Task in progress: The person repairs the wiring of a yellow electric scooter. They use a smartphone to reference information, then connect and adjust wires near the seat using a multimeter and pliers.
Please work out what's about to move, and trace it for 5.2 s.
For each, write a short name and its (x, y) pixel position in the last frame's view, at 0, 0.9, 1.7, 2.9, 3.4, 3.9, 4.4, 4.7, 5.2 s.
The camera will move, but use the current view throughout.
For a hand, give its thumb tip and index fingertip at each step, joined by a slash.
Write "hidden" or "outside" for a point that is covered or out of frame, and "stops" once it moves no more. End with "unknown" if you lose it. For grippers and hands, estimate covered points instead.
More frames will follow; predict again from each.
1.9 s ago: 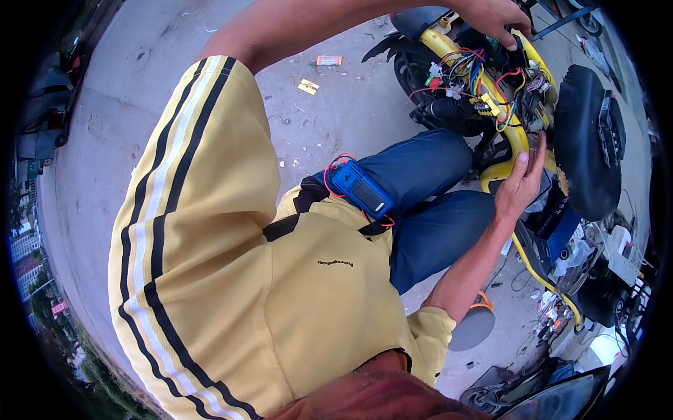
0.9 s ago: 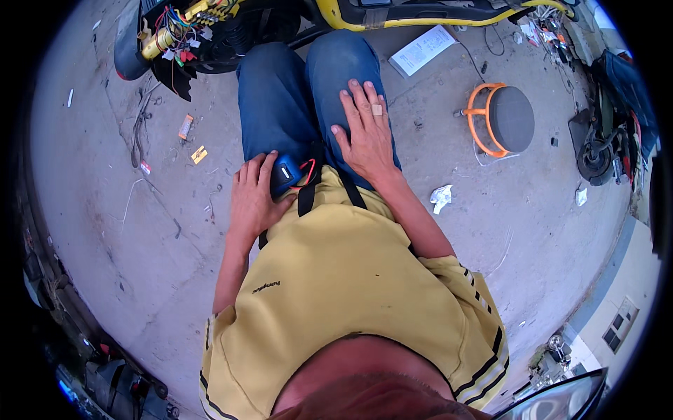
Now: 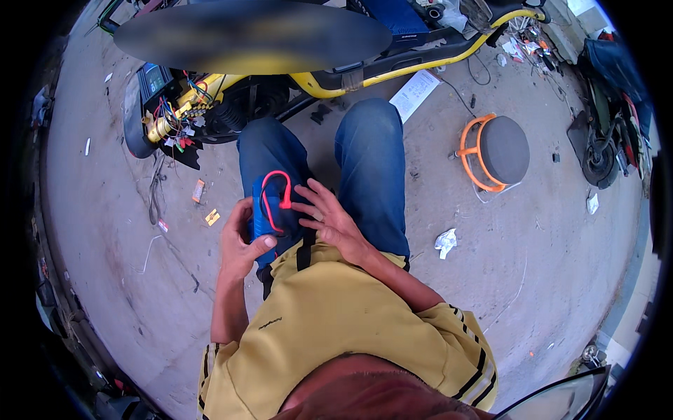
blue multimeter with test leads: (269, 218) (555, 180) (441, 147) (441, 4) stops
left hand: (278, 239)/(265, 200) (338, 213)/(343, 206) (458, 114)/(455, 85) (285, 157)/(291, 146) (286, 154)/(291, 144) (290, 150)/(296, 140) unknown
right hand: (325, 233)/(314, 179) (559, 220)/(544, 144) (452, 173)/(422, 122) outside (420, 19)/(420, 23) (411, 17)/(406, 15) (410, 24)/(408, 23) (410, 26)/(410, 25) (412, 22)/(424, 25)

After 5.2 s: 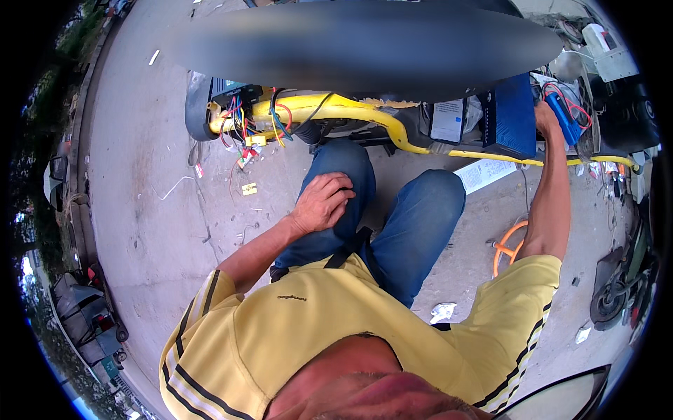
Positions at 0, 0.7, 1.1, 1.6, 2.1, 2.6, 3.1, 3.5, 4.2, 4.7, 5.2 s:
red and black pliers: hidden hidden hidden (590, 115) (544, 227) (390, 193) (364, 152) (332, 96) (320, 74) (328, 68) (318, 69)
small black wired module: hidden (267, 51) (267, 51) (267, 51) (267, 51) (286, 45) (291, 43) (289, 41) (290, 54) (294, 48) (292, 43)
left hand: (343, 203)/(352, 195) (341, 203)/(349, 195) (341, 203)/(349, 196) (340, 202)/(349, 195) (244, 159)/(236, 149) (281, 60)/(280, 30) (288, 51)/(298, 26) (277, 22)/(301, 15) (282, 22)/(319, 30) (284, 18)/(321, 34) (276, 14)/(315, 27)
right hand: (524, 108)/(532, 116) (537, 103)/(539, 104) (543, 117)/(545, 116) (583, 119)/(581, 111) (546, 250)/(541, 220) (376, 209)/(392, 190) (366, 177)/(382, 156) (341, 126)/(357, 108) (315, 83)/(342, 91) (326, 78)/(360, 82) (321, 63)/(345, 82)

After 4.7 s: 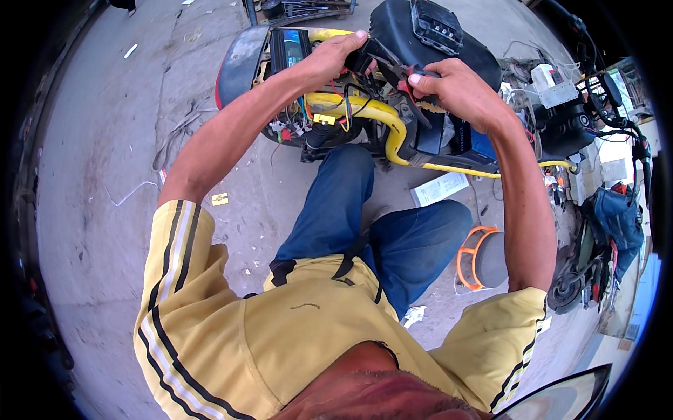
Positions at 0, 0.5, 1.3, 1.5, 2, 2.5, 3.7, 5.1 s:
red and black pliers: (406, 77) (402, 75) (390, 81) (395, 82) (388, 80) (396, 75) (385, 74) (373, 74)
right hand: (412, 82)/(417, 91) (411, 72)/(413, 89) (401, 81)/(393, 95) (407, 82)/(401, 97) (399, 81)/(389, 94) (407, 77)/(400, 91) (398, 70)/(394, 87) (381, 77)/(373, 88)

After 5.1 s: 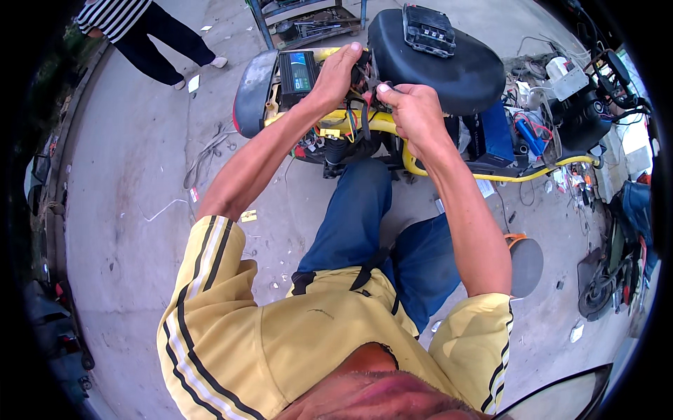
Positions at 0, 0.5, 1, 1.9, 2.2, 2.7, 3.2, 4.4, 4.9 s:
red and black pliers: (373, 87) (380, 88) (378, 92) (382, 85) (381, 82) (385, 83) (374, 89) (374, 92) (389, 90)
left hand: (359, 45)/(370, 65) (358, 45)/(372, 67) (353, 47)/(361, 54) (350, 41)/(367, 51) (353, 42)/(362, 54) stops
right hand: (380, 89)/(375, 101) (385, 84)/(381, 95) (385, 94)/(380, 107) (389, 85)/(393, 102) (389, 83)/(397, 101) (393, 78)/(398, 98) (379, 88)/(379, 102) (376, 95)/(375, 105) (400, 88)/(395, 104)

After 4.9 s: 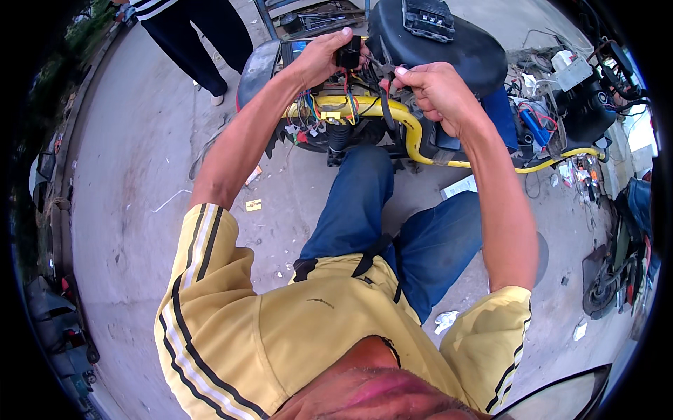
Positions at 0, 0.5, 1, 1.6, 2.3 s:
red and black pliers: (388, 73) (382, 69) (371, 74) (382, 69) (384, 66)
left hand: (347, 29)/(365, 44) (360, 28)/(373, 49) (355, 27)/(367, 46) (357, 31)/(369, 41) (367, 34)/(370, 43)
right hand: (399, 71)/(394, 87) (394, 65)/(391, 81) (379, 79)/(375, 89) (393, 67)/(389, 82) (395, 58)/(399, 75)

